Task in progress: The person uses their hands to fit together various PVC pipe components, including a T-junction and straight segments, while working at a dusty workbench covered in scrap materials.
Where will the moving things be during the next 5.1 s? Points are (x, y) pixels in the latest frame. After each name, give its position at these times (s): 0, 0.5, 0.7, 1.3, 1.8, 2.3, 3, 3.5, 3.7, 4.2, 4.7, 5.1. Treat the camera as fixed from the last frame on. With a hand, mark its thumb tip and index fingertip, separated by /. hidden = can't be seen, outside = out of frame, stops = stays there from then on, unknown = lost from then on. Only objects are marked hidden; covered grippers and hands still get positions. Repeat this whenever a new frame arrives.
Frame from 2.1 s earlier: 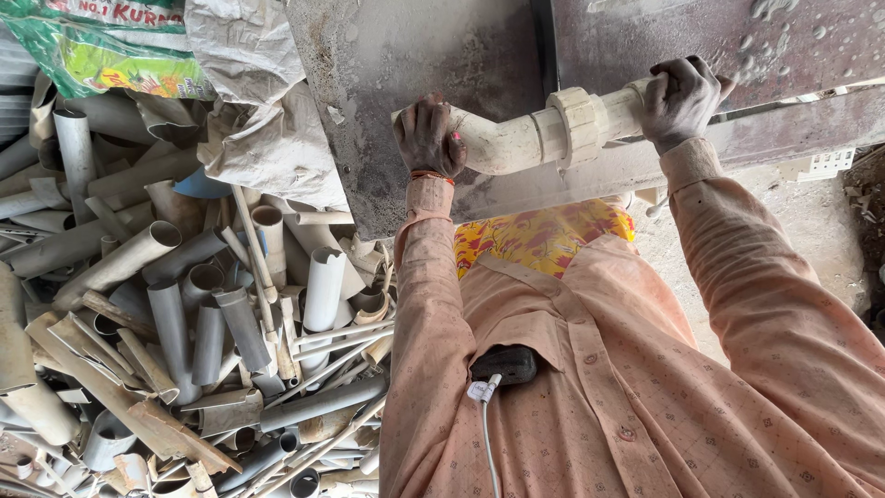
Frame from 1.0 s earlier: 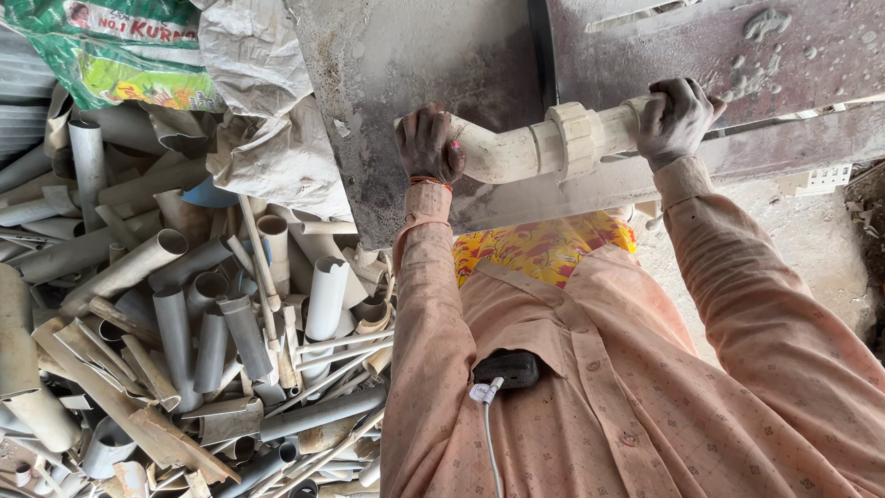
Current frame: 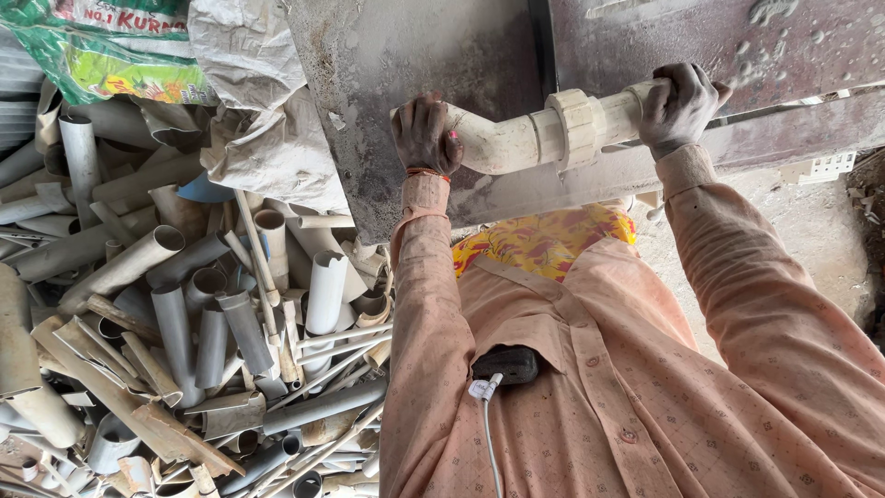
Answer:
cream PVC pipe assembly with elbow and union coupling: (549, 136) (548, 136) (548, 135) (550, 134) (543, 184) (554, 193) (552, 190) (554, 158) (556, 148) stops
left hand: (455, 127)/(444, 108) (453, 124)/(443, 108) (454, 125)/(443, 109) (453, 125)/(443, 106) (466, 189)/(445, 158) (479, 204)/(499, 163) (496, 182)/(504, 164) (485, 165)/(508, 134) (493, 153)/(512, 120) (496, 164)/(510, 119) (492, 169)/(520, 122) (495, 167)/(522, 124)
right hand: (664, 85)/(656, 78) (663, 83)/(655, 79) (664, 83)/(655, 80) (668, 84)/(658, 79) (649, 169)/(665, 148) (647, 208)/(675, 186) (574, 233)/(577, 156) (609, 166)/(635, 123) (625, 127)/(643, 116) (644, 100)/(651, 111) (668, 76)/(663, 97) (669, 69)/(666, 88)

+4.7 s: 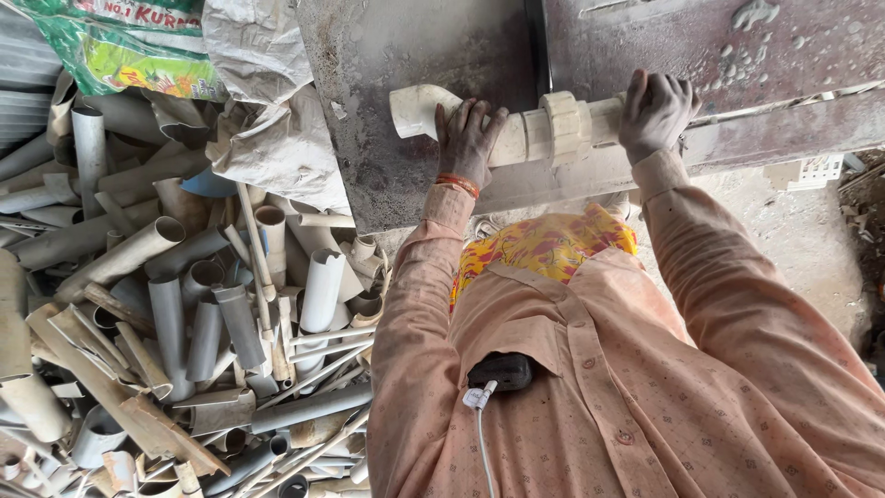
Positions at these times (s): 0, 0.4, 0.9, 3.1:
right hand: (643, 71)/(639, 93) (644, 65)/(641, 85) (660, 50)/(654, 78) unknown

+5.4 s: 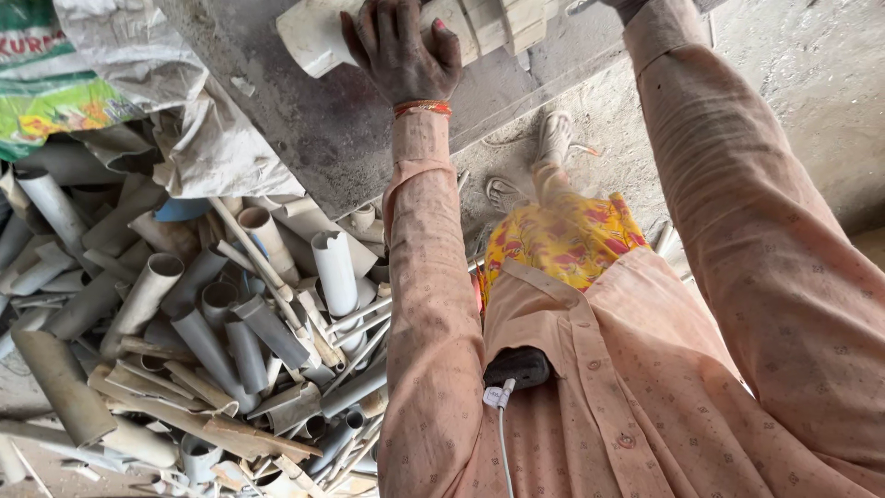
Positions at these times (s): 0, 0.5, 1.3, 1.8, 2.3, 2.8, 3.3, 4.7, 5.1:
cream PVC pipe assembly with elbow and union coupling: (487, 22) (503, 19) (472, 72) (470, 67) (469, 66) (471, 65) (472, 62) stops
left hand: (438, 19)/outside (456, 17)/outside (424, 63)/(407, 61) (424, 70)/(405, 58) (424, 72)/(406, 60) (425, 71)/(405, 59) (421, 73)/(405, 60) (424, 76)/(409, 69) (424, 77)/(408, 70)

